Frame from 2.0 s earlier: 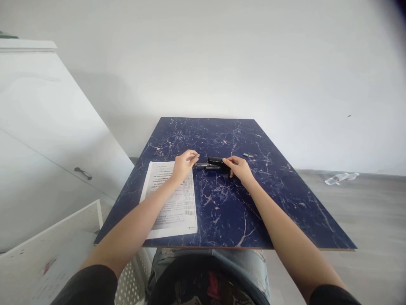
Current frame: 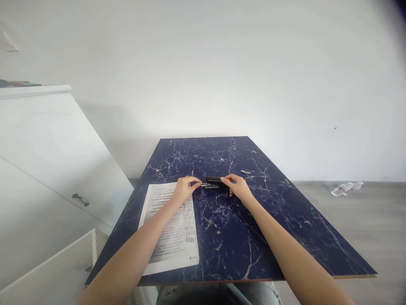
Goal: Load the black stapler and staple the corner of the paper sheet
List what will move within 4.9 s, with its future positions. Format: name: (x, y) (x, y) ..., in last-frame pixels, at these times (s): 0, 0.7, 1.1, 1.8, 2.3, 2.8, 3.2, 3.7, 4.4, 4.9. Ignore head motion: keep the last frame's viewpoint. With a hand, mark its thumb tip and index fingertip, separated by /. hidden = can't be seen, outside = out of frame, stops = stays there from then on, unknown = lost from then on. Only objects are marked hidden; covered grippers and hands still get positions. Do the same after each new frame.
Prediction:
printed paper sheets: (170, 226) (170, 226) (170, 226) (170, 226) (170, 226) (170, 226) (169, 222) (171, 214) (183, 213) (207, 174)
left hand: (202, 184)/(202, 183) (201, 186)/(203, 185) (197, 186)/(197, 179) (204, 189)/(205, 184) (204, 190)/(205, 185) (194, 185)/(195, 182) (173, 185)/(175, 183) (175, 173)/(179, 174) (176, 168)/(179, 169) (184, 171)/(182, 161)
right hand: (222, 178)/(225, 182) (222, 178)/(225, 182) (224, 177)/(225, 181) (231, 174)/(228, 177) (231, 174)/(229, 175) (229, 175)/(226, 177) (224, 180)/(224, 174) (225, 184)/(220, 177) (202, 201)/(201, 197) (227, 174)/(223, 175)

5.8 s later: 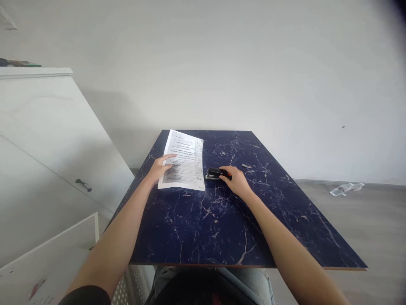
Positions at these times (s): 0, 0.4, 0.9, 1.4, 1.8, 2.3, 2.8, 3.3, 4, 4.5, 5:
right hand: (222, 176)/(219, 169) (223, 176)/(216, 168) (224, 178)/(218, 172) (222, 178)/(217, 171) (222, 178)/(214, 172) (221, 178)/(213, 173) (219, 161)/(219, 166) (214, 164)/(213, 170) (212, 167)/(211, 171) (212, 170)/(212, 170) (210, 171)/(209, 171)

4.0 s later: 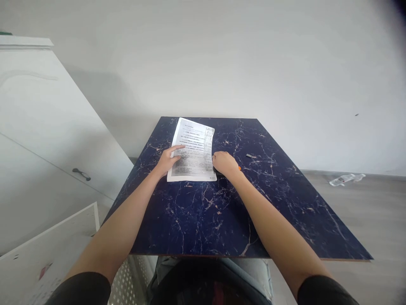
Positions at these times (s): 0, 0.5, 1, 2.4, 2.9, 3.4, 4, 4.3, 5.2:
black stapler: (224, 170) (226, 170) (229, 170) (230, 170) (230, 170) (230, 170) (230, 170) (227, 170) (221, 159)
printed paper sheets: (192, 151) (192, 152) (192, 151) (185, 162) (178, 179) (170, 203) (166, 205) stops
left hand: (181, 157)/(185, 147) (181, 157)/(185, 147) (181, 157)/(185, 147) (173, 165)/(174, 155) (161, 179)/(164, 171) (166, 183)/(171, 167) (167, 193)/(175, 166) (202, 177)/(203, 164) (207, 160)/(213, 161)
right hand: (215, 157)/(215, 161) (216, 160)/(215, 160) (213, 161)/(212, 161) (212, 154)/(213, 158) (191, 195)/(182, 190) (185, 227)/(176, 219) (205, 190)/(199, 182) (228, 178)/(227, 169) (229, 155)/(225, 157)

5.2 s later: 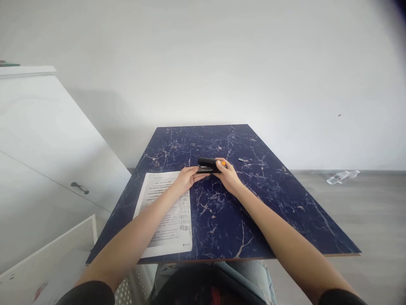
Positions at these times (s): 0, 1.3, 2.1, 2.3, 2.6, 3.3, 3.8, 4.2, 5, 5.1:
left hand: (200, 168)/(205, 168) (194, 165)/(201, 166) (193, 165)/(199, 165) (194, 164)/(199, 164) (193, 163)/(198, 162) (188, 163)/(195, 161) (195, 164)/(197, 163) (193, 163)/(196, 165) (200, 167)/(197, 171) (201, 168)/(199, 173)
right hand: (219, 162)/(216, 163) (228, 158)/(223, 167) (231, 157)/(226, 164) (226, 158)/(222, 164) (220, 165)/(221, 166) (218, 165)/(216, 164) (222, 160)/(220, 164) (218, 165)/(215, 165) (210, 179)/(213, 174) (212, 180)/(214, 174)

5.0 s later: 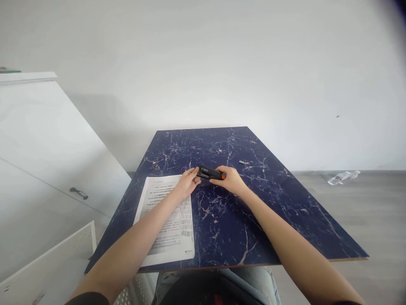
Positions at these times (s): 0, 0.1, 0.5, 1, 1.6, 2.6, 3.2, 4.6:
black stapler: (211, 174) (214, 176) (226, 180) (266, 197) (260, 198) (263, 200) stops
strip of staples: hidden hidden hidden hidden (201, 175) hidden (241, 163) hidden
strip of staples: (244, 163) (244, 163) (244, 163) (244, 163) (244, 163) hidden (247, 163) (207, 161)
left hand: (200, 170)/(198, 174) (202, 171)/(199, 176) (197, 167)/(198, 173) (196, 171)/(196, 171) (201, 173)/(202, 171) (211, 182)/(211, 183) (214, 192)/(200, 199) (213, 191)/(203, 202)
right hand: (211, 182)/(214, 176) (213, 182)/(215, 177) (230, 188)/(235, 186) (272, 204)/(274, 204) (262, 195)/(263, 181) (239, 164)/(233, 156) (250, 163)/(247, 158) (200, 160)/(199, 158)

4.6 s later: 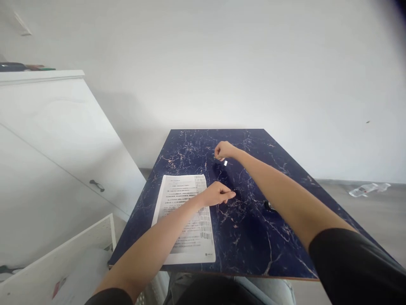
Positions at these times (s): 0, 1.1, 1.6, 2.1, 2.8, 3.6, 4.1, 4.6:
printed paper sheets: (183, 217) (183, 217) (183, 217) (183, 217) (183, 217) (207, 187) (213, 174) (215, 185)
strip of staples: (225, 163) (213, 165) (208, 167) (190, 162) (191, 163) hidden hidden hidden
left hand: (238, 195)/(225, 204) (237, 196)/(224, 204) (237, 197)/(225, 204) (233, 198)/(227, 204) (239, 204)/(217, 207) (187, 150)/(190, 158) (203, 170)/(203, 168) (201, 171)/(205, 172)
right hand: (218, 160)/(217, 159) (214, 165)/(213, 166) (207, 166)/(202, 164) (193, 159)/(190, 159) (206, 181)/(201, 175) (235, 164)/(231, 161) (238, 164)/(235, 162) (239, 166)/(235, 162)

